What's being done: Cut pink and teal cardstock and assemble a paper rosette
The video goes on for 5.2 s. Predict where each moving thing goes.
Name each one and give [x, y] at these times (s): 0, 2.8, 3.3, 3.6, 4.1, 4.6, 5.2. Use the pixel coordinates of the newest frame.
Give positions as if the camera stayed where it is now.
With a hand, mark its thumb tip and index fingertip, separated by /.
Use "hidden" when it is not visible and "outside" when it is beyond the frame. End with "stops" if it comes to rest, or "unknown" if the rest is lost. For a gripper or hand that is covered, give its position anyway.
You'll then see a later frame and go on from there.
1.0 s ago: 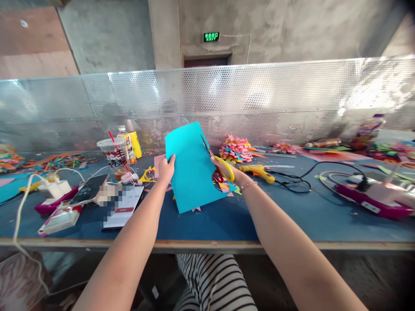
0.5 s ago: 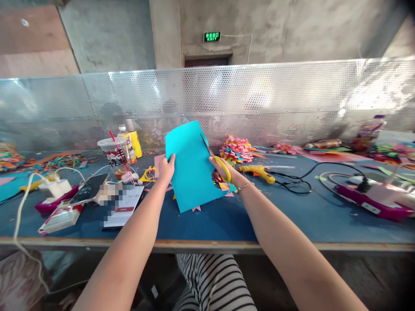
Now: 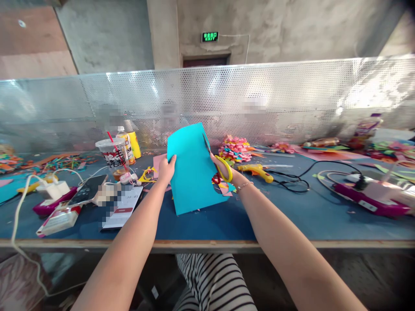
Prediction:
large teal cardstock sheet: [194, 168] [193, 181] [190, 175] [178, 170] [159, 163] stops
yellow and red scissors: [219, 163] [223, 161] [224, 161] [229, 159] [226, 167] [204, 182] [204, 187]
left hand: [175, 154]/[177, 157] [184, 161]/[185, 161] [177, 159]/[177, 160] unknown
right hand: [211, 155]/[204, 156] [214, 150]/[218, 163] [216, 149]/[216, 163] [218, 156]/[224, 160] [222, 167]/[228, 165] [200, 178]/[207, 175] [222, 182]/[222, 182]

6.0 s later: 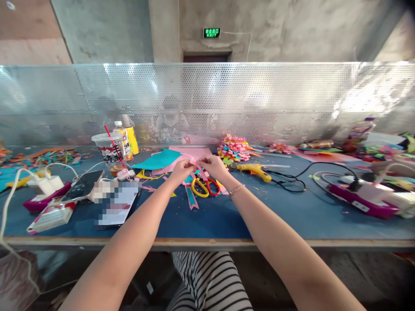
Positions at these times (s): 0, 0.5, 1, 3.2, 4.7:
yellow and red scissors: [203, 185] [203, 185] [203, 185] hidden [205, 171]
pink paper strip: [196, 164] [197, 166] [192, 167] [169, 151] [169, 146]
left hand: [198, 166]/[197, 168] [192, 163]/[190, 164] [189, 164]/[184, 162] [177, 150]/[174, 154] [173, 148]/[172, 153]

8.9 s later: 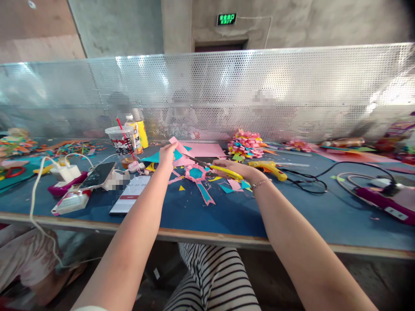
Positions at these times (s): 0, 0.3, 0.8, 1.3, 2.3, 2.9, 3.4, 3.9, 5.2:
yellow and red scissors: [217, 168] [220, 168] [223, 175] [220, 172] stops
pink paper strip: [179, 147] [177, 147] [192, 150] [195, 152] [191, 156] [191, 154] [192, 153] [191, 151] [192, 158]
teal paper strip: hidden hidden hidden hidden hidden [200, 159] [205, 162] hidden [207, 165]
left hand: [177, 142]/[174, 147] [174, 141]/[172, 145] [192, 146]/[191, 151] [196, 150]/[194, 155] [195, 157]/[191, 160] [196, 156]/[194, 156] [201, 161]/[198, 157] [200, 158]/[196, 158] [200, 167]/[192, 150]
right hand: [213, 172]/[214, 172] [215, 170]/[218, 170] [206, 161]/[208, 164] [202, 162]/[205, 165] unknown

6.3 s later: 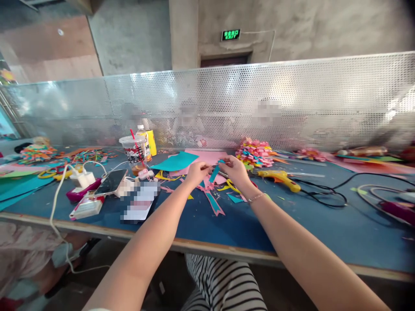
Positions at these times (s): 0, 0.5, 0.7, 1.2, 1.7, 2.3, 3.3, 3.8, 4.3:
yellow and red scissors: [230, 185] [230, 185] [230, 185] [230, 185] [232, 182] [224, 167] [225, 171] [235, 163] [227, 172]
teal paper strip: [215, 173] [218, 163] [220, 162] [214, 162] [200, 159] [192, 152] [200, 152] [198, 155] [196, 155]
left hand: [211, 168]/[212, 169] [193, 163]/[192, 166] [197, 164]/[194, 163] [216, 167]/[214, 170] [203, 159]/[199, 162] [192, 153]/[192, 151] [200, 155]/[198, 153] [199, 156]/[198, 155] [202, 155]/[196, 158]
right hand: [219, 164]/[220, 160] [223, 160]/[223, 157] [221, 160]/[220, 160] [216, 170]/[214, 156] [234, 185]/[238, 187] [216, 166]/[221, 170] [210, 169]/[214, 173] [223, 158]/[224, 168] [215, 170]/[220, 176]

